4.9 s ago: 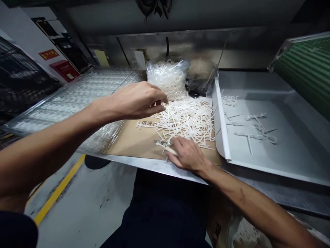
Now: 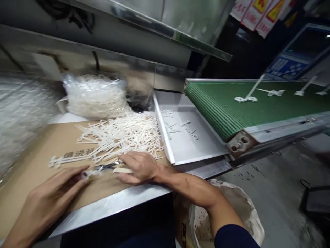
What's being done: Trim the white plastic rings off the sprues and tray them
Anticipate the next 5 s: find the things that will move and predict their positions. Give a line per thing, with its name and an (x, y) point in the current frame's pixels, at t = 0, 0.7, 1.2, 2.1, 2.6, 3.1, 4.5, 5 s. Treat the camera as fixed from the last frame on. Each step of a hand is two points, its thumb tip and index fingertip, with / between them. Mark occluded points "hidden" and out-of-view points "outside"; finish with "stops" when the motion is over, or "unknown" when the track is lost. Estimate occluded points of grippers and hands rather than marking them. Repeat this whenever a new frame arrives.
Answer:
side cutters with cream handles: (112, 167) (118, 170) (113, 178) (110, 179) (113, 177) (112, 177) (114, 175) (115, 172)
white plastic ring: hidden (76, 170) (82, 175) (83, 177) (85, 176) (85, 176) (90, 175) (78, 175)
right hand: (116, 176)/(121, 160) (119, 176)/(114, 174) (112, 181)/(116, 191) (109, 182)/(117, 193) (111, 180)/(113, 190) (111, 180)/(113, 190) (114, 177)/(116, 190) (116, 175)/(116, 186)

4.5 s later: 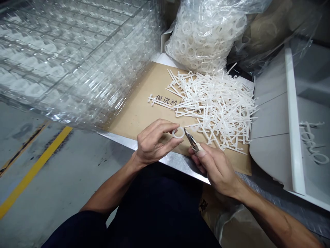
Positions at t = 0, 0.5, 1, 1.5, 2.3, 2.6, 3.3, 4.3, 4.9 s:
side cutters with cream handles: (193, 143) (194, 140) (194, 143) (194, 143) (193, 147) (192, 152) (236, 128) (203, 139) (197, 146)
white plastic ring: (178, 132) (171, 126) (173, 129) (172, 130) (178, 74) hidden hidden hidden hidden
white plastic ring: hidden hidden hidden hidden hidden hidden hidden (168, 134) (172, 126)
left hand: (183, 139)/(181, 126) (178, 135)/(172, 121) (180, 140)/(171, 123) (179, 141)/(170, 125) (188, 81)/(188, 65) outside (199, 143)/(197, 137) (163, 141)/(173, 139) (171, 131)/(171, 124)
right hand: (197, 147)/(190, 157) (197, 145)/(189, 152) (197, 149)/(189, 153) (198, 149)/(189, 154) (196, 153)/(188, 154) (194, 159)/(188, 158) (243, 138)/(218, 129) (207, 146)/(194, 142) (201, 153)/(189, 149)

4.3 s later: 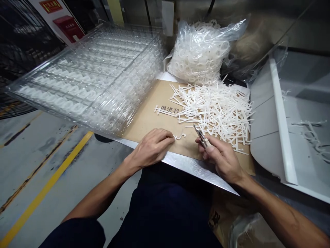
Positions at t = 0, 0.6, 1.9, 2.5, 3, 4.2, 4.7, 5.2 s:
side cutters with cream handles: (203, 140) (197, 146) (195, 144) (195, 144) (195, 144) (204, 137) (206, 132) (207, 131)
white plastic ring: (172, 138) (175, 130) (178, 133) (179, 134) (179, 135) (197, 150) stops
left hand: (168, 144)/(177, 142) (175, 134)/(174, 128) (179, 137)/(177, 130) (179, 137)/(177, 130) (180, 138)/(179, 131) (197, 157)/(199, 148) stops
right hand: (205, 145)/(196, 144) (200, 152)/(191, 150) (197, 149)/(193, 155) (197, 150)/(192, 154) (197, 149)/(194, 158) (196, 145)/(196, 150) (201, 143)/(197, 143) (201, 141)/(197, 143)

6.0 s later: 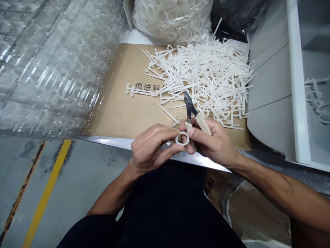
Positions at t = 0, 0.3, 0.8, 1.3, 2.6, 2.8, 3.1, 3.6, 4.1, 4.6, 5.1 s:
side cutters with cream handles: (192, 113) (192, 113) (194, 113) (191, 118) (167, 148) (163, 146) (170, 143) (175, 129) (180, 123) (182, 122) (182, 125)
white plastic ring: (183, 138) (182, 138) (176, 128) hidden hidden hidden hidden hidden hidden hidden hidden
white plastic ring with sprue: hidden hidden hidden hidden (287, 93) (324, 74) (209, 52) (147, 106) (143, 119) (142, 118) (138, 117)
left hand: (187, 151)/(184, 135) (187, 151)/(184, 135) (178, 135)/(174, 122) outside (307, 83)/(302, 87) outside outside/(239, 9) (141, 111)/(144, 111) (148, 120)/(146, 110) (147, 123)/(145, 112) (136, 121)/(137, 117)
right hand: (186, 129)/(183, 131) (185, 130)/(182, 131) (188, 127)/(182, 128) (184, 131)/(179, 128) (180, 150)/(172, 137) (179, 149)/(172, 136) (182, 148)/(175, 138) (186, 135)/(174, 124) (183, 130)/(180, 114) (185, 131)/(182, 116) (185, 133)/(182, 118)

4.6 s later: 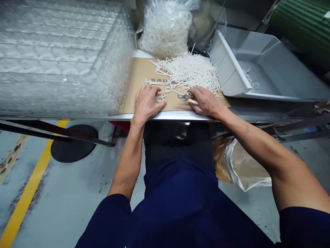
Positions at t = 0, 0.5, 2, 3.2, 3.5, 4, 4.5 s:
white plastic ring with sprue: (160, 99) (160, 96) (170, 86) (172, 88) stops
left hand: (164, 102)/(163, 93) (159, 99)/(159, 97) (173, 89)/(168, 82) (176, 91)/(170, 84) stops
right hand: (191, 104)/(187, 94) (192, 104)/(188, 93) (189, 92)/(190, 104) (190, 93)/(187, 103) (190, 93)/(189, 104) (190, 93)/(186, 104) (190, 94)/(190, 104)

